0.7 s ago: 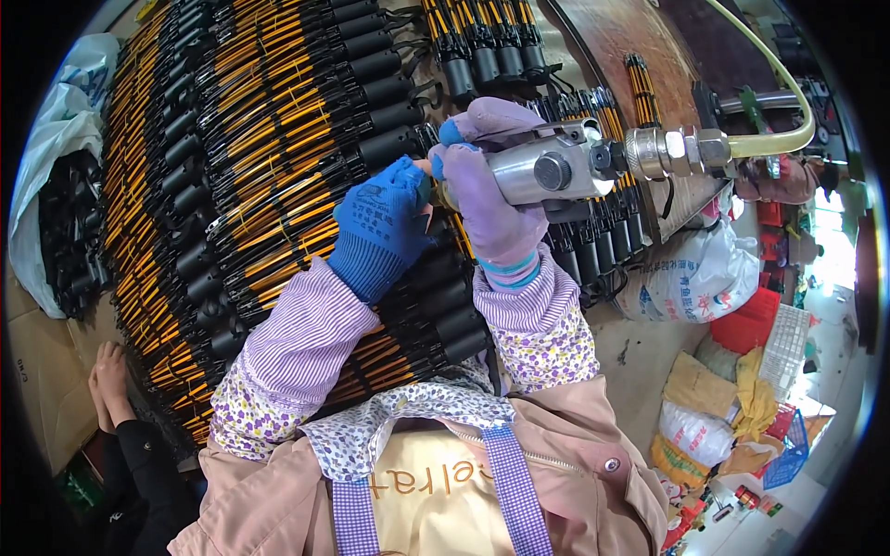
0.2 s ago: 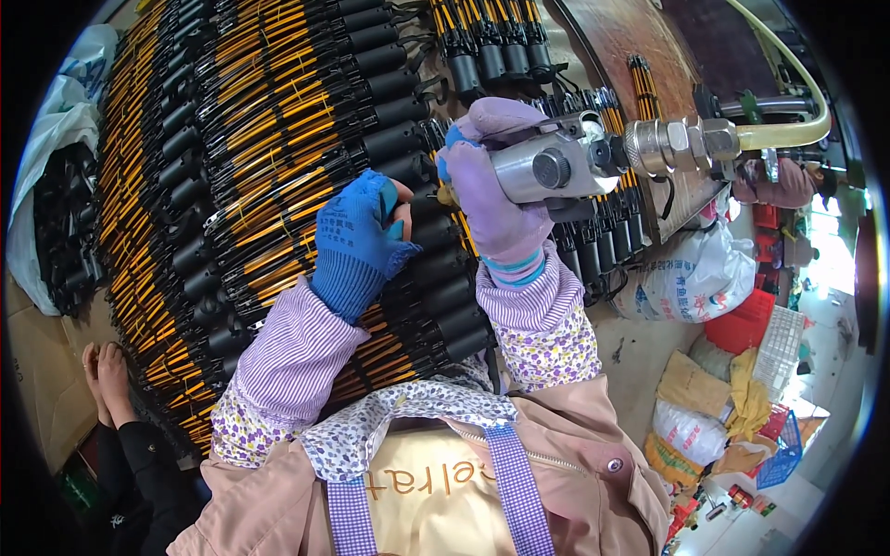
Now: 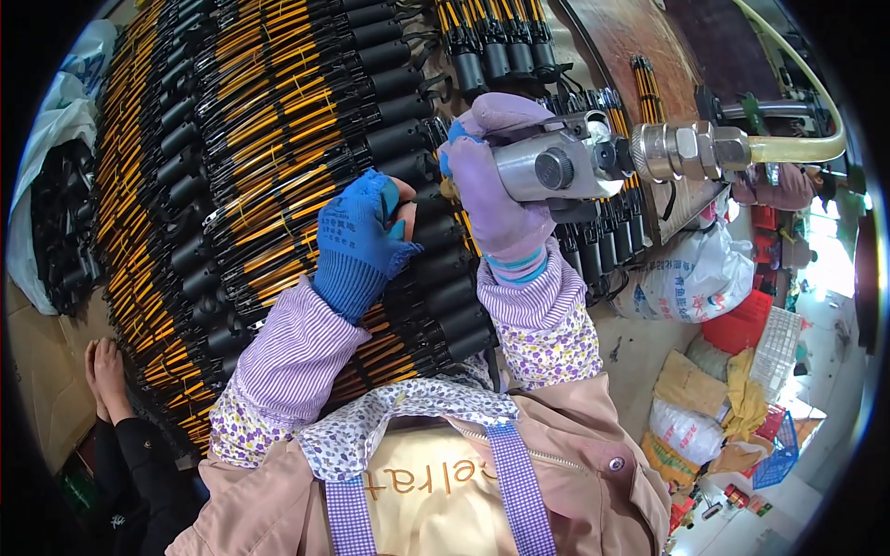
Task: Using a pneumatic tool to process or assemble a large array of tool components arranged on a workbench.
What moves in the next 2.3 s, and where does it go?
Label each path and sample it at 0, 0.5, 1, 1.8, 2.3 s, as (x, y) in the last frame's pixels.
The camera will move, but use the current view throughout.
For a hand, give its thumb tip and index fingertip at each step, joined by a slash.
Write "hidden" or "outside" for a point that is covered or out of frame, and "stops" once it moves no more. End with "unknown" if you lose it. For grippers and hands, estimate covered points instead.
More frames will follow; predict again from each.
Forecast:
silver pneumatic screwdriver with air hose: (541, 168) (519, 160) (493, 158) (521, 103) (537, 92)
left hand: (404, 216)/(405, 203) (405, 217)/(405, 204) (400, 221)/(398, 210) (420, 159)/(418, 147) (416, 163)/(414, 151)
right hand: (459, 148)/(464, 122) (443, 148)/(449, 123) (430, 152)/(432, 129) (457, 97)/(473, 64) (452, 82)/(467, 49)

